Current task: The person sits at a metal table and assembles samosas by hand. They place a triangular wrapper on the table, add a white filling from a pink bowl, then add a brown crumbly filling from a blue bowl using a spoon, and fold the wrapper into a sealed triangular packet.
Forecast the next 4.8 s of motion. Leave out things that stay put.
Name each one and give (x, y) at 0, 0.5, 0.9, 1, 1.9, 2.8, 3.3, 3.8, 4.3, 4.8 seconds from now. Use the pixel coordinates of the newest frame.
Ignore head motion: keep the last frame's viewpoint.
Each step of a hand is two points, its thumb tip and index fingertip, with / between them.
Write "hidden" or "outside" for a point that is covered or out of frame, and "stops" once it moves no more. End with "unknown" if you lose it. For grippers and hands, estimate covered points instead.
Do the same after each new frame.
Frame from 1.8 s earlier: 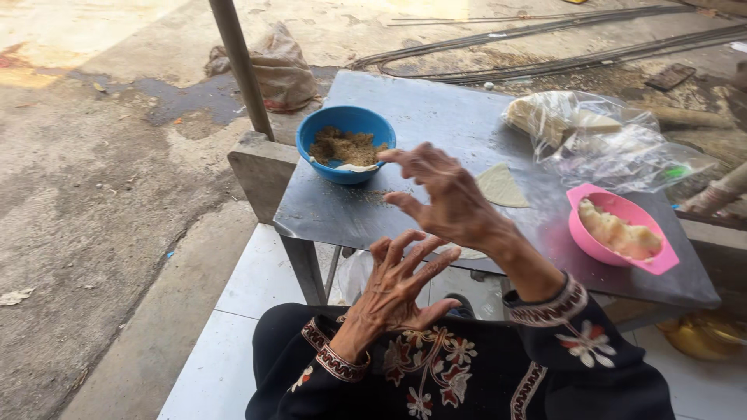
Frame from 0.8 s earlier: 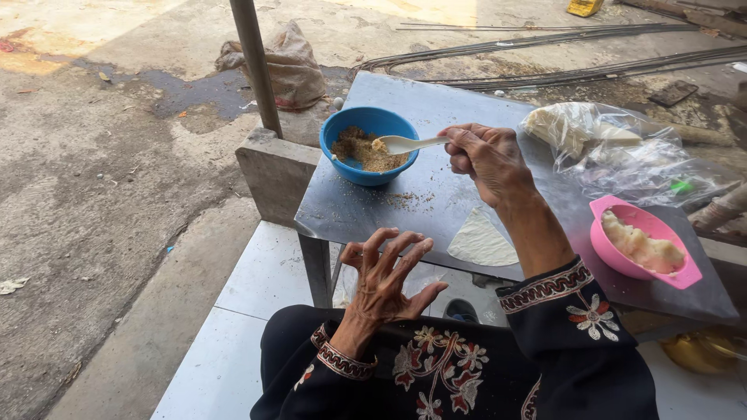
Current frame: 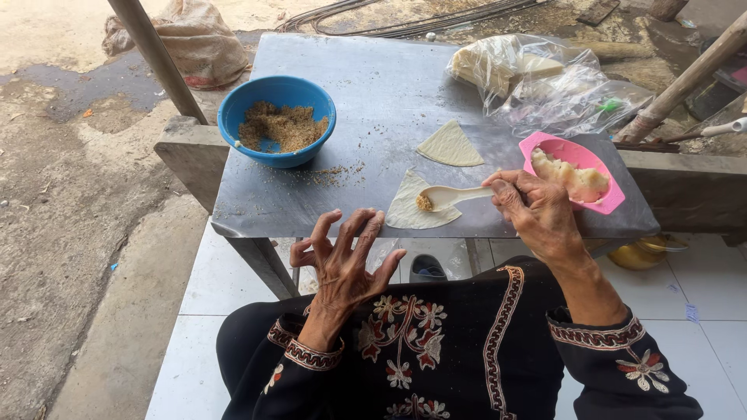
white plastic spoon: (455, 195) (455, 200) (452, 201) (451, 200) (273, 174) (288, 145) stops
left hand: (402, 252)/(381, 218) (400, 248)/(383, 218) (396, 243)/(383, 217) (396, 243)/(384, 218) (389, 238)/(374, 218) (394, 233)/(386, 224) (394, 225)/(393, 219) (413, 221)/(402, 206) (413, 221)/(412, 205) (416, 228)/(405, 185)
right hand: (494, 186)/(486, 185) (492, 200)/(491, 194) (485, 214)/(488, 203) (483, 214)/(483, 203) (284, 152)/(270, 141) (461, 214)/(466, 207) (446, 217)/(450, 213) (427, 223)/(434, 208) (434, 226)/(430, 207) (435, 225)/(424, 211)

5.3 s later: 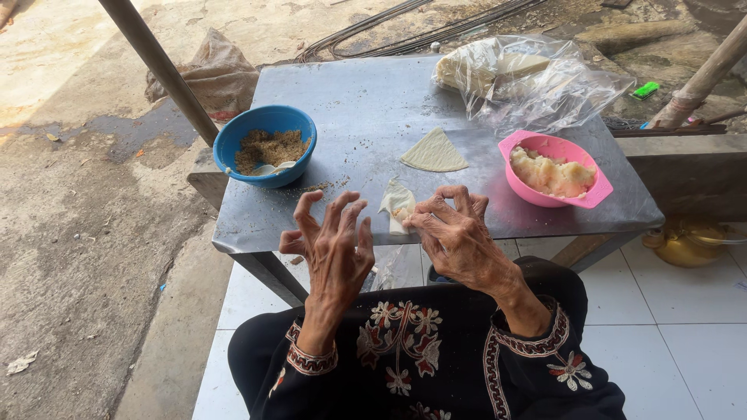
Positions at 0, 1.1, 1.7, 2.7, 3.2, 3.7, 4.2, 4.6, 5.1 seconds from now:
left hand: (366, 224)/(363, 204) (386, 225)/(388, 215) (395, 241)/(395, 220) (393, 209)/(392, 205) (392, 218)/(395, 209) (394, 218)/(395, 209) (396, 215)/(398, 206) stops
right hand: (418, 233)/(406, 224) (415, 232)/(404, 224) (418, 248)/(408, 224) (407, 206)/(402, 196) (411, 209)/(403, 204) (405, 218)/(401, 210) (406, 215)/(405, 208) (408, 207)/(404, 201) (408, 211)/(404, 200)

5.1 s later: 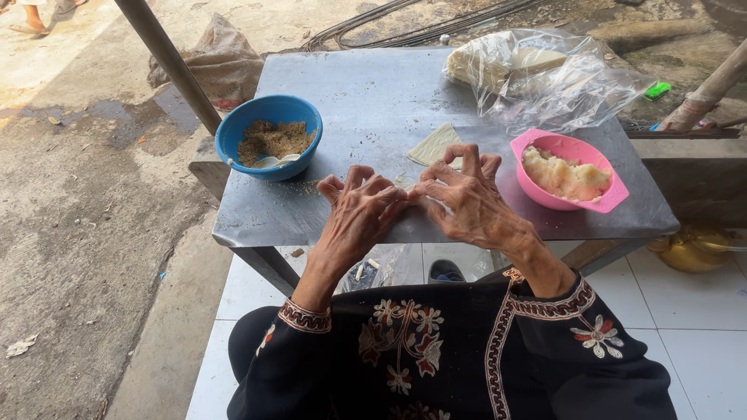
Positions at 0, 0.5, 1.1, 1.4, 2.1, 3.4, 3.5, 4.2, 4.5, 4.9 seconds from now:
triangular samosa wrapper: (407, 194) (408, 192) (409, 189) (405, 189) (408, 185) (404, 169) (402, 169) hidden hidden hidden
left hand: (404, 211)/(408, 198) (402, 205)/(405, 194) (398, 203)/(400, 193) (399, 203)/(403, 192) (390, 195)/(404, 185) (403, 172)/(397, 170) (397, 186)/(394, 170) (385, 267)/(378, 264) (417, 221)/(427, 208) (412, 174)/(415, 161)
right hand: (417, 209)/(414, 198) (413, 199)/(414, 193) (410, 200)/(410, 190) (409, 196)/(410, 190) (417, 191)/(409, 183) (436, 361)/(406, 364) (432, 368)/(408, 373) (440, 325)/(426, 319) (450, 336)/(436, 330) (459, 200)/(456, 194)

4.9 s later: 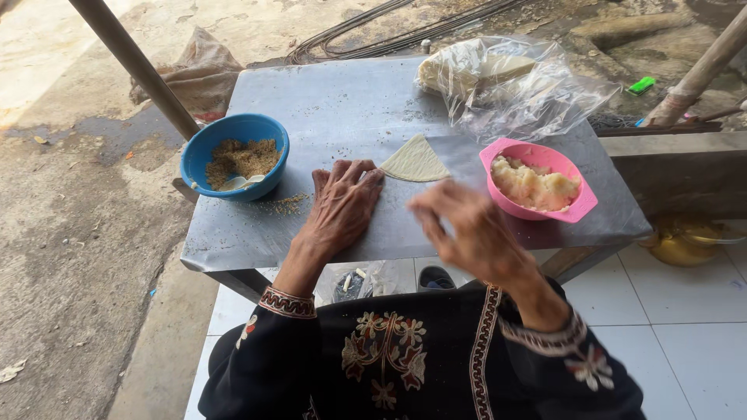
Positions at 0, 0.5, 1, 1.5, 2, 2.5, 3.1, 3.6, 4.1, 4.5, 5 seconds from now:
triangular samosa wrapper: (416, 162) (401, 156) (401, 160) (445, 108) (383, 208) (395, 215) (403, 217) stops
left hand: (377, 189)/(381, 175) (371, 189)/(380, 177) (370, 189)/(382, 163) (374, 190)/(385, 170) (361, 183)/(370, 162) (376, 270)/(368, 241) (394, 273)/(378, 236) stops
right hand: (422, 216)/(419, 210) (405, 161)/(407, 160) (403, 157)/(407, 157) (455, 72)/(458, 81) (378, 217)/(388, 211) (416, 259)/(415, 241) (538, 222)/(542, 209) (540, 228)/(539, 202) (562, 224)/(565, 207) (539, 226)/(546, 206) (537, 234)/(552, 214)

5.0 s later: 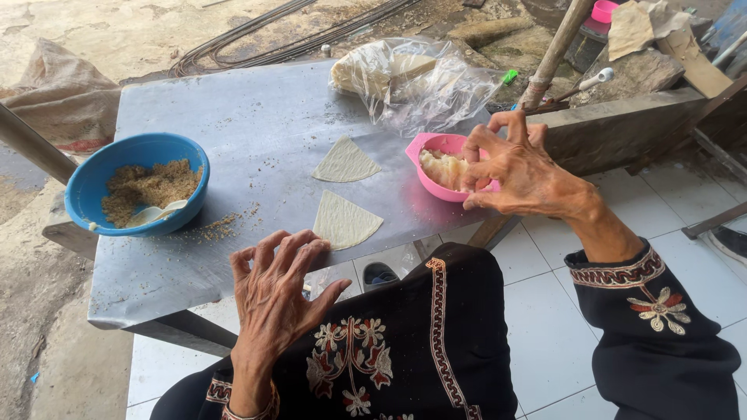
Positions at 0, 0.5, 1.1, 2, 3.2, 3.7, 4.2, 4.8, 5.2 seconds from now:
white plastic spoon: (158, 213) (158, 213) (158, 213) (158, 213) (158, 213) (158, 213) (158, 213) (158, 213) (143, 207)
left hand: (349, 285)/(324, 247) (347, 287)/(322, 247) (340, 290)/(315, 252) (333, 292)/(312, 253) (335, 301)/(318, 252) (332, 301)/(310, 258) (334, 301)/(313, 258) (177, 228)/outside (169, 214)/outside
right hand: (467, 219)/(475, 198) (471, 213)/(484, 194) (362, 216)/(328, 202) (365, 220)/(337, 203) unknown

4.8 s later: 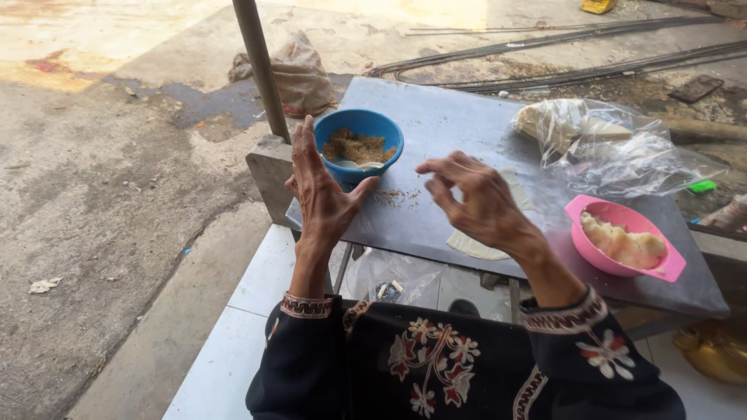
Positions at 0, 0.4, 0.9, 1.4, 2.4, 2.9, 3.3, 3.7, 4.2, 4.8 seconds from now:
white plastic spoon: (357, 166) (357, 158) (356, 149) (401, 147) (526, 242) (532, 242) (495, 149) (375, 151) (376, 159) (376, 159)
triangular samosa wrapper: (474, 244) (474, 244) (474, 244) (474, 244) (474, 244) (474, 244) (474, 244) (474, 244) (474, 244) (496, 238)
left hand: (378, 183)/(306, 119) (377, 171)/(294, 121) (374, 176)/(302, 119) (377, 176)/(312, 117) (383, 182)/(319, 123) (381, 182)/(323, 124) (363, 166)/(344, 155) (358, 162)/(338, 147) (424, 237)/(414, 224) (488, 264)/(467, 244)
right hand: (431, 185)/(422, 174) (368, 161)/(375, 161) (371, 138)/(368, 134) (436, 144)/(432, 135) (571, 249)/(566, 242) (583, 249)/(573, 246) (543, 165)/(532, 158) (398, 156)/(377, 124) (536, 251)/(536, 236) (519, 254)/(525, 245)

